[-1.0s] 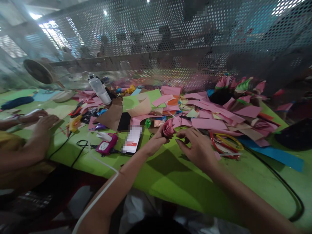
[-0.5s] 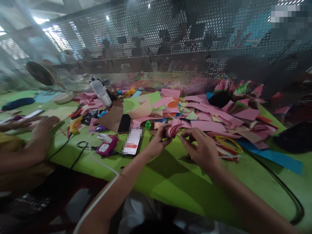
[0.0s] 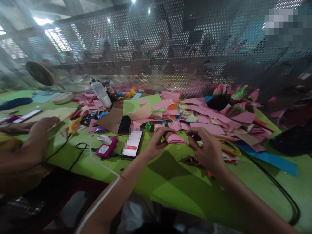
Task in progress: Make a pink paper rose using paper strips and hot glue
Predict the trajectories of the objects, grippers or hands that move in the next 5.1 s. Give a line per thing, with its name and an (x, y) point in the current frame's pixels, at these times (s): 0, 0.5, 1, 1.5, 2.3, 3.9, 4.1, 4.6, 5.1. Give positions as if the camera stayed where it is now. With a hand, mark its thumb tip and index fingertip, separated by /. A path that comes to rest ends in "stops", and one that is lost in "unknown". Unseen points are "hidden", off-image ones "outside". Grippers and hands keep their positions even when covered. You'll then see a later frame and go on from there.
pink paper rose with brown cone base: (175, 138) (166, 134) (168, 135) (176, 145) (177, 151) (178, 152) (178, 153) (177, 151) (177, 153)
pink hot glue gun: (196, 162) (210, 165) (210, 163) (224, 161) (226, 162) (219, 165) (216, 164) (222, 167) (225, 167)
left hand: (170, 142)/(174, 133) (168, 143)/(169, 130) (170, 143)/(170, 131) (172, 142)/(177, 141) (176, 149)/(180, 147) (177, 152)/(181, 149) stops
right hand: (190, 137)/(186, 135) (216, 169)/(210, 159) (215, 174)/(218, 174) (223, 172)/(221, 166) (213, 167)/(206, 158) (208, 171)/(201, 157) (207, 170)/(199, 157) (213, 172)/(206, 164) unknown

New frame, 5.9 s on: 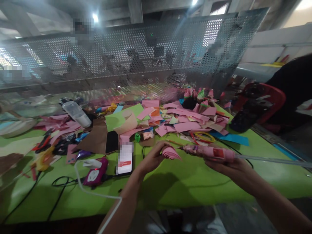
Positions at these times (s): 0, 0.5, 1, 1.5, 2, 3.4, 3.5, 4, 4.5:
pink paper rose with brown cone base: (170, 153) (170, 150) (181, 155) (183, 157) (184, 159) (175, 147) (175, 147) (172, 143) (167, 141)
pink hot glue gun: (213, 153) (210, 155) (208, 157) stops
left hand: (170, 154)/(172, 150) (170, 154)/(172, 147) (173, 159)/(177, 146) (177, 163)/(181, 150) (179, 165)/(183, 154) (176, 156)/(178, 144) (175, 154)/(178, 143) (169, 147)/(173, 143) (160, 141)/(171, 147)

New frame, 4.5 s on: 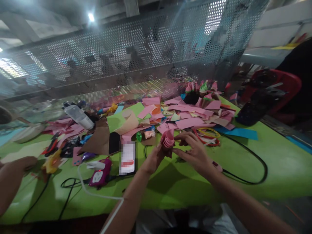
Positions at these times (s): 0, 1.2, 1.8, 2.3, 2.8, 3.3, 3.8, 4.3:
pink paper rose with brown cone base: (168, 140) (168, 142) (174, 140) (172, 138) (165, 133) (166, 143) (168, 144) (173, 145)
left hand: (161, 141)/(173, 145) (162, 142)/(172, 143) (175, 150)/(178, 144) (176, 148)/(176, 143) (165, 142)/(163, 147) (164, 152)/(160, 144) (169, 147)/(167, 141) (183, 143)/(181, 143)
right hand: (174, 148)/(173, 140) (173, 153)/(171, 141) (176, 147)/(175, 142) (177, 146)/(176, 137) (192, 137)/(192, 137) (199, 134)/(198, 143) (187, 143)/(183, 146) (185, 145)/(179, 145)

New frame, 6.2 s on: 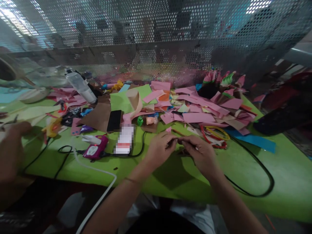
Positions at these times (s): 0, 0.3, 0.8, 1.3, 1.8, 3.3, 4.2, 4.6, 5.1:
pink paper rose with brown cone base: (169, 132) (169, 132) (169, 133) (168, 132) (166, 134) (166, 135) (164, 131) (161, 128) (164, 135)
pink hot glue gun: (185, 151) (185, 151) (185, 151) (185, 151) (185, 151) (185, 151) (221, 158) (252, 162) (252, 164)
left hand: (176, 140)/(179, 142) (175, 139)/(178, 141) (174, 138)/(176, 139) (179, 142)/(180, 141) (187, 148)/(184, 146) (172, 133)/(169, 136) (164, 140)/(158, 122) (163, 136)/(155, 117) (164, 143)/(161, 131)
right hand: (182, 142)/(176, 142) (183, 141)/(177, 141) (186, 140)/(184, 137) (183, 142)/(187, 143) (181, 147)/(189, 146) (186, 140)/(192, 140) (228, 169)/(227, 166) (260, 170)/(265, 168) (196, 141)/(193, 140)

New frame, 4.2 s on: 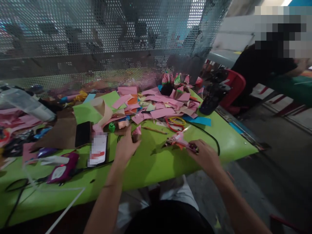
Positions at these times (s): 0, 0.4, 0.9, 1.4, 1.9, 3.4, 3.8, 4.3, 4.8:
pink paper rose with brown cone base: (137, 133) (132, 130) (134, 137) (131, 143) (136, 144) (133, 141) stops
pink hot glue gun: (181, 141) (201, 137) stops
small bag of peach clay: (123, 124) (123, 124) (123, 124) (123, 124) (123, 124) (138, 126) (137, 130) (138, 133) (138, 131)
left hand: (139, 140)/(130, 126) (136, 136)/(125, 122) (138, 143)/(133, 133) (141, 153)/(134, 150) (146, 152)/(140, 154) (140, 129)/(139, 128) (137, 132)/(139, 130) (146, 138)/(142, 132) (138, 134)/(139, 137)
right hand: (188, 148)/(188, 146) (206, 141)/(210, 139) (164, 133)/(163, 134) (161, 131)/(161, 131) (139, 127)/(136, 124) (143, 123)/(140, 121) (139, 129)/(139, 128) (140, 127)/(142, 129) (136, 131)/(137, 124)

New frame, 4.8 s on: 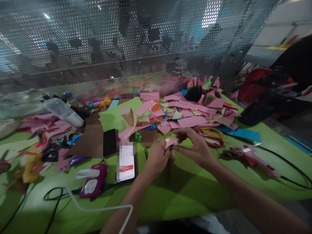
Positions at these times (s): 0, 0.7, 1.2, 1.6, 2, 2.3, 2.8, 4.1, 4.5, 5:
small bag of peach clay: (171, 142) (173, 142) (172, 140) (175, 144) (172, 141) (170, 138) (168, 141) (154, 136) (152, 136) (149, 136)
left hand: (169, 146)/(171, 149) (173, 146)/(174, 145) (171, 140)/(172, 144) (174, 143)/(174, 148) (169, 140)/(172, 141) (169, 141)/(172, 138) (173, 143)/(171, 142) (161, 137)/(158, 137) (156, 141)/(154, 133) (158, 139)/(156, 129)
right hand: (173, 145)/(173, 136) (175, 142)/(176, 143) (173, 143)/(172, 139) (173, 145)/(172, 143) (173, 143)/(172, 133) (175, 139)/(172, 137) (175, 142)/(171, 142) (178, 140)/(178, 137) (179, 137)/(179, 136) (182, 132)/(179, 136)

